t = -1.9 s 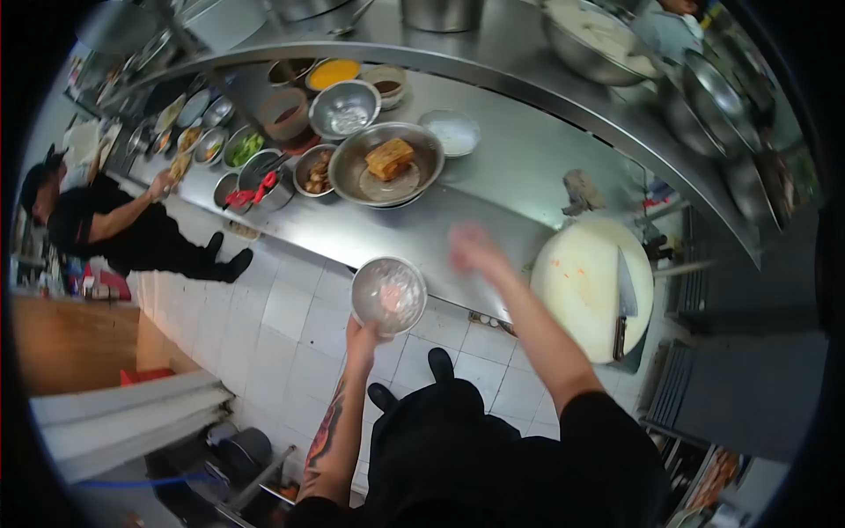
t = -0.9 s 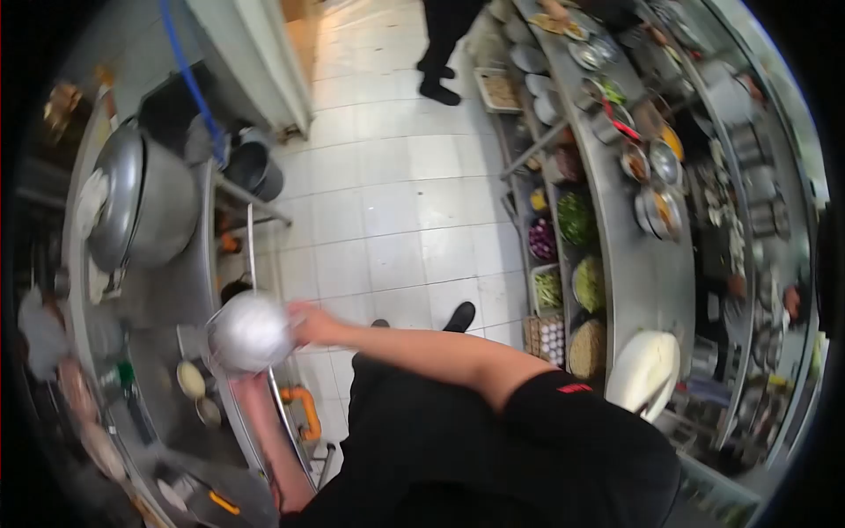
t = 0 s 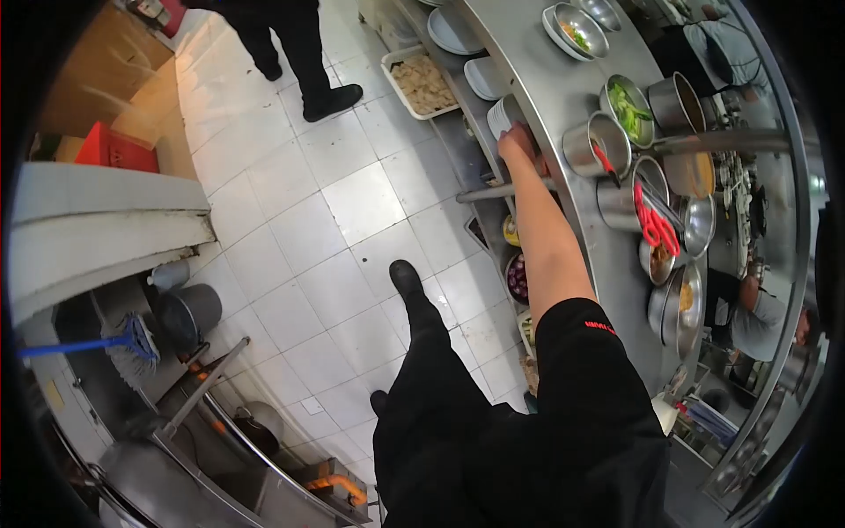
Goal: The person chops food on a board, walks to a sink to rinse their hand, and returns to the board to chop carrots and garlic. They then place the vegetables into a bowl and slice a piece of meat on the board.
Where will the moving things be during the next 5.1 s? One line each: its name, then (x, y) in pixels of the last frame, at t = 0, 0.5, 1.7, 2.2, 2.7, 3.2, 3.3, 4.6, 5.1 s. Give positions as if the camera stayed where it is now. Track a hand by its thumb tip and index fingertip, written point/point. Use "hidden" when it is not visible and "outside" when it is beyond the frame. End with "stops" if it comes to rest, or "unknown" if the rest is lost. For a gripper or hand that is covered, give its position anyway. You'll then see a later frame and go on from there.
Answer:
square white dish: (504, 119) (501, 125) (647, 395) stops
black-handled chef's knife: (643, 456) (643, 456) (643, 456) (645, 454) (566, 520) (586, 514) (585, 512) (596, 505) (611, 493)
grey cloth rag: (675, 378) (675, 378) (675, 378) (675, 378) (675, 383) (664, 429) (625, 458) (673, 424) (648, 461)
left hand: (297, 526)/(295, 521) (279, 451)/(280, 447) (378, 412)/(371, 396) (637, 445)/(647, 437) (669, 384)/(674, 381) (647, 435)/(654, 430) (614, 463)/(620, 457) (667, 419)/(668, 413) (641, 452)/(645, 446)
right hand: (505, 128)/(513, 125) (516, 122)/(528, 112) (630, 414)/(636, 409) (632, 463)/(641, 460) outside/(560, 522) (581, 524)/(581, 518) (580, 522)/(582, 517) (591, 514)/(593, 507) (606, 503)/(608, 493)

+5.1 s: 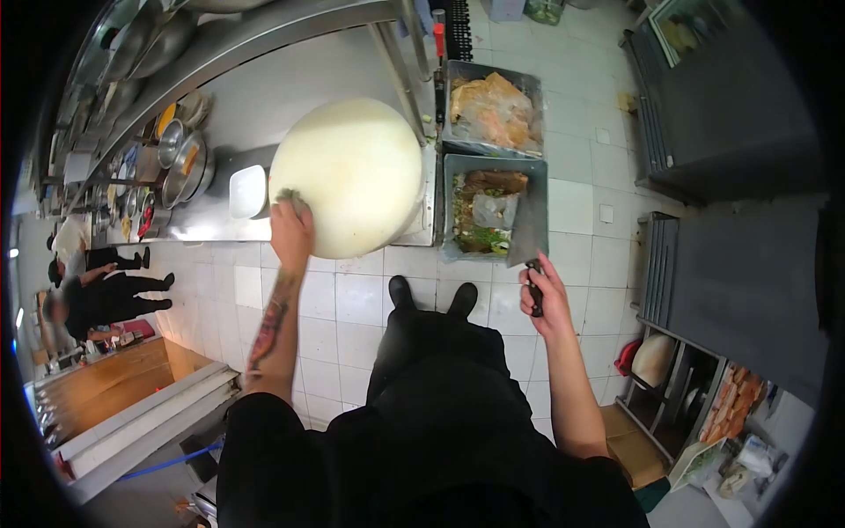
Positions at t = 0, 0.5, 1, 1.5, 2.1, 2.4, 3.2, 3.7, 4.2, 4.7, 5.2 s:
black-handled chef's knife: (528, 243) (544, 253) (554, 299) (549, 287) (582, 313) (409, 240) (385, 176) (372, 168) (381, 176) (388, 178) (374, 167)
grey cloth rag: (292, 201) (477, 201) (517, 165) (565, 214) (403, 277) (211, 245) (200, 229) (200, 229) (200, 229) (209, 227) (208, 219)
steel colander bowl: (185, 169) (185, 169) (185, 169) (185, 169) (185, 169) (185, 169) (209, 151) (257, 139) (181, 158) (188, 162) (188, 162)
browned pork belly block: (190, 160) (190, 160) (190, 160) (190, 160) (190, 160) (190, 160) (231, 135) (291, 156) (308, 163) stops
left hand: (309, 199)/(296, 194) (492, 215)/(485, 204) (510, 142)/(501, 140) (575, 220)/(565, 211) (384, 250)/(382, 249) (190, 220)/(204, 236) (175, 167)/(181, 160) (228, 151)/(225, 150) (168, 181)/(174, 180) (202, 226)/(197, 230) (203, 217)/(193, 218)
right hand: (532, 267)/(534, 246) (559, 274)/(546, 273) (569, 325)/(558, 319) (566, 327)/(572, 322) (586, 352)/(602, 309) (431, 292)/(440, 244) (389, 224)/(405, 197) (380, 213)/(393, 186) (378, 217)/(398, 194) (393, 219)/(406, 199) (383, 216)/(395, 191)

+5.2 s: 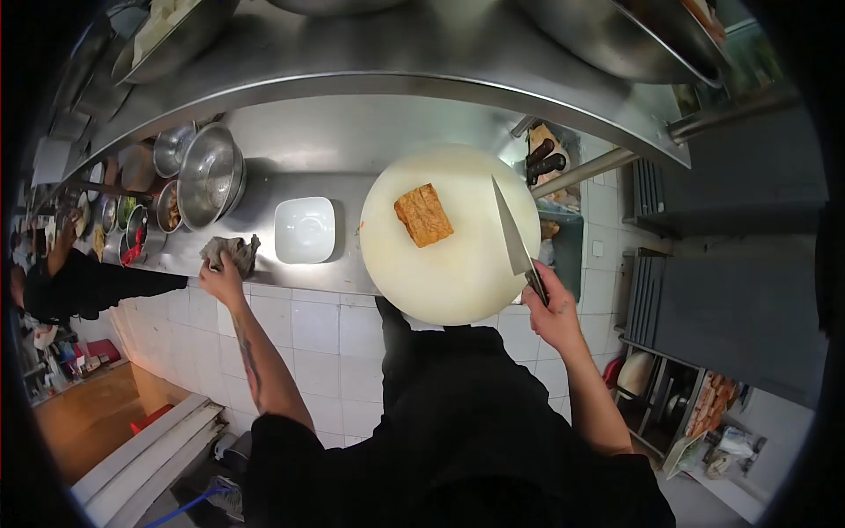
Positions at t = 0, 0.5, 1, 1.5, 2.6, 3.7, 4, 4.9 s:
black-handled chef's knife: (516, 239) (497, 253) (477, 278) (450, 256) (429, 257) (415, 266) (424, 273) (532, 257)
browned pork belly block: (422, 215) (417, 240) (436, 258) (436, 258) (430, 265) (418, 276) (419, 278) (448, 176)
left hand: (223, 251)/(208, 250) (405, 231)/(412, 217) (435, 279)/(438, 261) (435, 279)/(440, 261) (427, 285)/(430, 270) (420, 290)/(423, 278) (420, 290)/(422, 281) (419, 195)/(452, 169)
right hand: (525, 290)/(527, 263) (520, 290)/(522, 260) (523, 317)/(516, 286) (492, 288)/(494, 272) (472, 293)/(487, 288) (455, 296)/(468, 291) (460, 305)/(475, 299) (544, 293)/(547, 285)

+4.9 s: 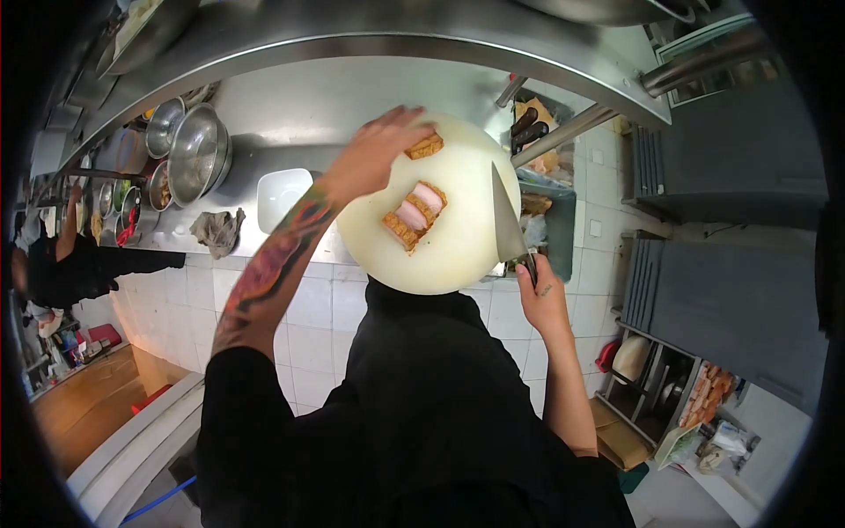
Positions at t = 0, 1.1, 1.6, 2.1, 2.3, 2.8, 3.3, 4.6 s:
black-handled chef's knife: (510, 226) (508, 220) (515, 223) (512, 237) (508, 248) (471, 206) (496, 251) (493, 218)
pork belly slice: (428, 198) (428, 198) (441, 202) (468, 225) stops
pork belly slice: (415, 214) (419, 218) (386, 225) stops
left hand: (391, 162)/(423, 135) (419, 231)/(417, 192) (440, 220)/(447, 171) (472, 243)/(473, 216) (473, 240)/(478, 227) (471, 238)/(476, 226) (463, 242)/(470, 230) (465, 242)/(461, 209)
right hand: (522, 263)/(527, 256) (520, 261)/(528, 253) (530, 261)/(537, 243) (539, 277)/(546, 261) (539, 289)/(545, 272) (499, 243)/(511, 239) (528, 291)/(541, 285) (514, 254)/(528, 251)

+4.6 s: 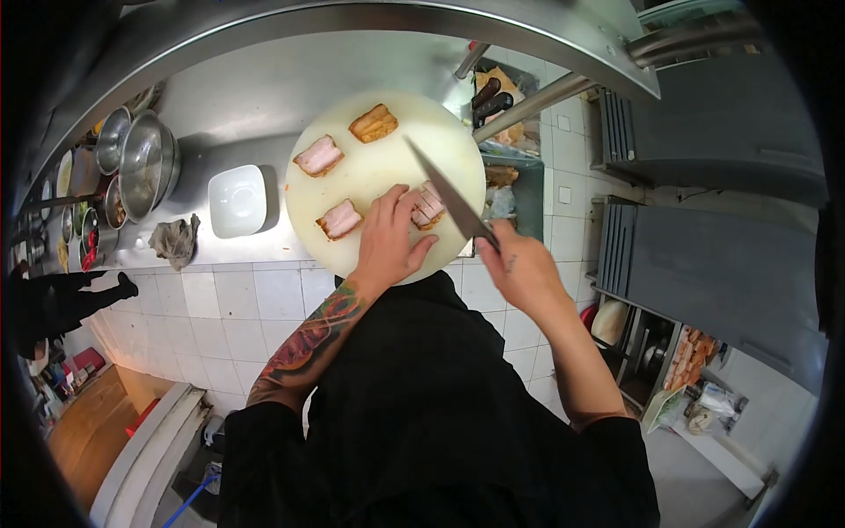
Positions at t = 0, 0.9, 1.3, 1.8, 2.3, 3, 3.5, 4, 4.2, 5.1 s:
black-handled chef's knife: (456, 202) (524, 232) (453, 226) (449, 248) (413, 207) (425, 241) (411, 220) (451, 229) (399, 240) (371, 253)
pork belly slice: (425, 206) (445, 178) (442, 171) stops
pork belly slice: (339, 219) (361, 216) (371, 215) (411, 218) (407, 221) stops
pork belly slice: (318, 156) (318, 156) (318, 156) (318, 156) (318, 156) (318, 156) (318, 156) (318, 156) (318, 156) (348, 232)
left hand: (428, 228)/(421, 194) (427, 190)/(468, 164) (374, 226)/(369, 194) (413, 238)/(418, 225) (406, 240)/(413, 227) (400, 242)/(402, 235) (399, 243)/(400, 228) (397, 236)/(381, 199) (331, 176)/(305, 137) (346, 249)/(347, 234)
right hand: (481, 240)/(496, 235) (535, 273)/(542, 267) (482, 262)/(487, 242) (485, 288)/(493, 275) (448, 246)/(461, 237) (462, 278)/(475, 269) (444, 255)/(458, 246) (472, 272)/(485, 266) (430, 280)/(440, 270) (400, 287)/(413, 279)

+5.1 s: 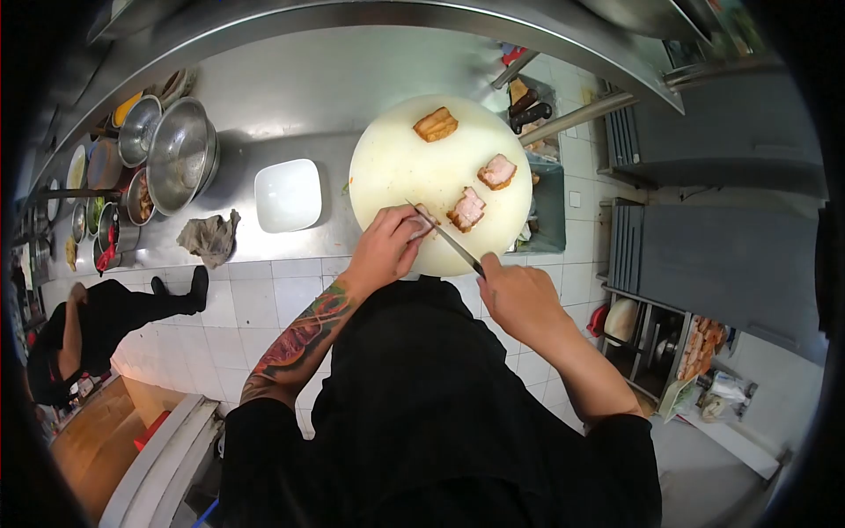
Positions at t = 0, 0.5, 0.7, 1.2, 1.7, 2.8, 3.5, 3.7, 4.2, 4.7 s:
black-handled chef's knife: (449, 240) (441, 243) (434, 238) (437, 250) (416, 218) (487, 116) (452, 152) (450, 153) (415, 134) (444, 156)
browned pork belly block: (436, 125) (436, 125) (436, 125) (436, 125) (436, 125) (440, 123) (407, 144) stops
left hand: (416, 239)/(420, 224) (411, 244)/(413, 232) (411, 242)/(413, 231) (404, 244)/(403, 234) (407, 243)/(400, 213) (450, 145)/(440, 102) (412, 153)/(400, 128) (410, 152)/(400, 127) (410, 154)/(398, 129) (406, 157)/(394, 134)
right hand: (478, 271)/(489, 263) (477, 280)/(489, 272) (458, 268)/(470, 261) (472, 286)/(486, 278) (447, 255)/(458, 247) (507, 142)/(513, 136) (488, 175)/(495, 170) (486, 172)/(492, 169) (450, 154)/(455, 149) (478, 173)/(484, 169)

